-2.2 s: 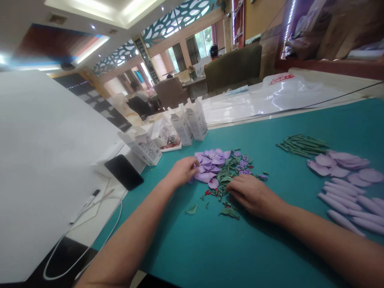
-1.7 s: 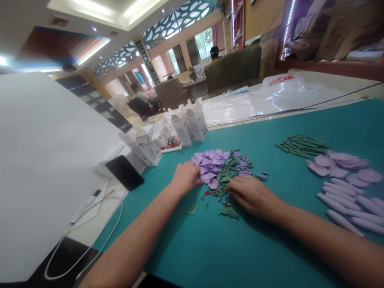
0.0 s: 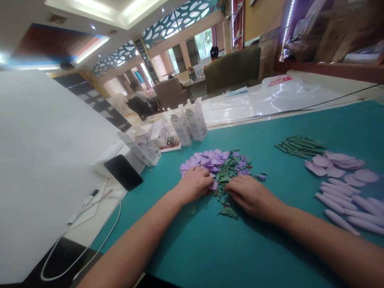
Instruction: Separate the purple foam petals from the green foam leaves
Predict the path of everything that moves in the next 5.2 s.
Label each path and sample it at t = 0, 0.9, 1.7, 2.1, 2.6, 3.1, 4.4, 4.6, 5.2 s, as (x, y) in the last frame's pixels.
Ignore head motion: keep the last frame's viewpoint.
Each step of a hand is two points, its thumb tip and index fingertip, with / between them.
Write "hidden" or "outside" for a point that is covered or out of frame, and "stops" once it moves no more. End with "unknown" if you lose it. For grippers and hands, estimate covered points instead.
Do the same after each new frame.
purple foam petal: (214, 184) (221, 182) (210, 176) hidden hidden hidden hidden hidden hidden
light green foam leaf: (191, 210) (191, 210) (191, 210) hidden hidden hidden (199, 201) (210, 201) hidden
left hand: (208, 186)/(209, 187) (215, 184)/(218, 184) (203, 177)/(207, 177) (207, 183)/(211, 179) (214, 186)/(217, 183) (199, 183)/(204, 183) (195, 207)/(203, 193) (204, 205)/(213, 194) (214, 181)/(219, 177)
right hand: (230, 190)/(228, 197) (230, 191)/(228, 197) (230, 191)/(228, 197) (230, 191)/(227, 197) (230, 192)/(227, 197) (231, 192)/(226, 197) (230, 191)/(226, 196) (230, 190)/(226, 195) (244, 169)/(238, 171)

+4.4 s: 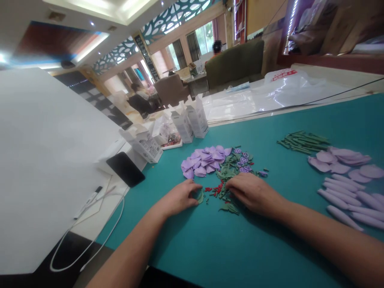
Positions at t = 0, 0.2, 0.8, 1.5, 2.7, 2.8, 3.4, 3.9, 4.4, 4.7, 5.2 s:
light green foam leaf: (200, 198) (211, 197) hidden hidden hidden hidden hidden hidden hidden hidden hidden
left hand: (196, 203)/(204, 189) (206, 201)/(214, 190) (215, 177)/(220, 173) (215, 178)/(221, 173) (215, 180)/(220, 177) (215, 180)/(220, 177) (219, 180)/(224, 176) (218, 179)/(222, 177) (218, 180)/(223, 177) (217, 179)/(221, 178) (216, 179)/(221, 178)
right hand: (231, 188)/(227, 192) (232, 186)/(227, 191) (245, 165)/(240, 168) (229, 165)/(219, 165) (235, 145)/(229, 145) (236, 147)/(231, 147) (241, 160)/(235, 161) (228, 164)/(226, 165) (226, 149)/(224, 150) (219, 150)/(216, 148) (225, 163)/(225, 162)

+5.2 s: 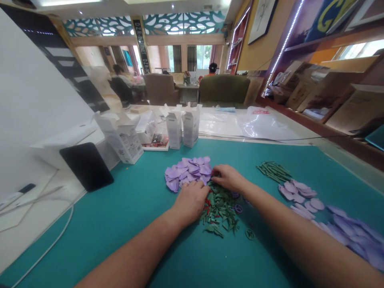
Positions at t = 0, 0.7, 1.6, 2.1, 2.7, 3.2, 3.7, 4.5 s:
pile of small green leaves: (221, 206) (221, 206) (224, 203) (222, 197) (223, 198) (229, 199) stops
green plastic stem: hidden hidden hidden hidden hidden hidden (264, 167) (246, 165)
purple wheel-shaped piece: (238, 208) (238, 208) hidden hidden (243, 217) (247, 215) stops
left hand: (205, 195)/(208, 195) (199, 203)/(198, 203) (211, 213)/(211, 212) (215, 225)/(215, 223) (214, 216)/(215, 219) (215, 213)/(213, 214) (212, 194)/(215, 194) (211, 193)/(214, 193)
right hand: (213, 179)/(212, 178) (237, 184)/(231, 181) (224, 215)/(223, 186) (221, 217)/(219, 188) (228, 184)/(225, 175) (225, 175)/(221, 173) (269, 167)/(264, 168) (249, 168)/(247, 171)

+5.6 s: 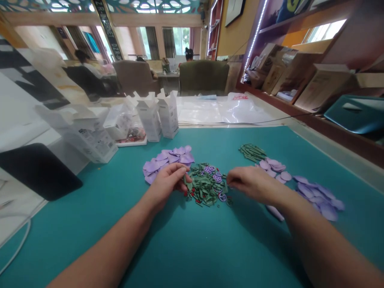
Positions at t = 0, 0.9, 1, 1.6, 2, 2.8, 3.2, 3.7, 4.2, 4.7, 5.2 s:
green plastic stem: (227, 181) (228, 191) (230, 191) (226, 190) (212, 192) (208, 192) stops
left hand: (192, 169)/(188, 171) (198, 177)/(196, 180) (197, 177)/(196, 180) (201, 185)/(202, 186) (204, 194)/(210, 196) (204, 196)/(208, 198) (204, 197)/(207, 199) (204, 197)/(206, 201) (205, 197)/(207, 201) (205, 194)/(206, 200) (206, 191)/(206, 201)
right hand: (233, 184)/(229, 189) (236, 193)/(233, 197) (238, 197)/(235, 200) (232, 186)/(233, 187) (218, 193)/(219, 195) (212, 188)/(210, 193) (213, 188)/(210, 193) (214, 188)/(211, 193) (213, 189)/(211, 197) (211, 186)/(209, 190) (211, 188)/(210, 196)

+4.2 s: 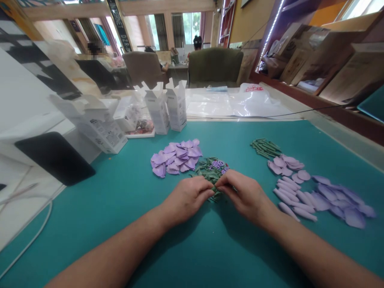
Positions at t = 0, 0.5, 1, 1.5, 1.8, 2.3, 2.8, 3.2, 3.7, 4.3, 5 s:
green plastic stem: (215, 188) (216, 185) (216, 187) (216, 187) (216, 187) (216, 189) (213, 191) (213, 191) (215, 190) (259, 149) hidden
left hand: (213, 192)/(214, 196) (213, 189)/(213, 195) (214, 186)/(213, 196) (215, 187)/(215, 197) (215, 187)/(215, 197) (218, 194)/(217, 200) (216, 195)/(213, 200) (213, 194)/(213, 198) (212, 194)/(210, 197) (207, 186)/(207, 191) (206, 185)/(207, 188)
right hand: (221, 184)/(220, 193) (220, 182)/(217, 185) (220, 183)/(219, 191) (219, 185)/(219, 193) (218, 185)/(217, 191) (218, 186)/(220, 194) (217, 188)/(221, 196) (216, 188)/(220, 196) (217, 186)/(222, 195) (266, 151)/(259, 152) (266, 155)/(262, 157)

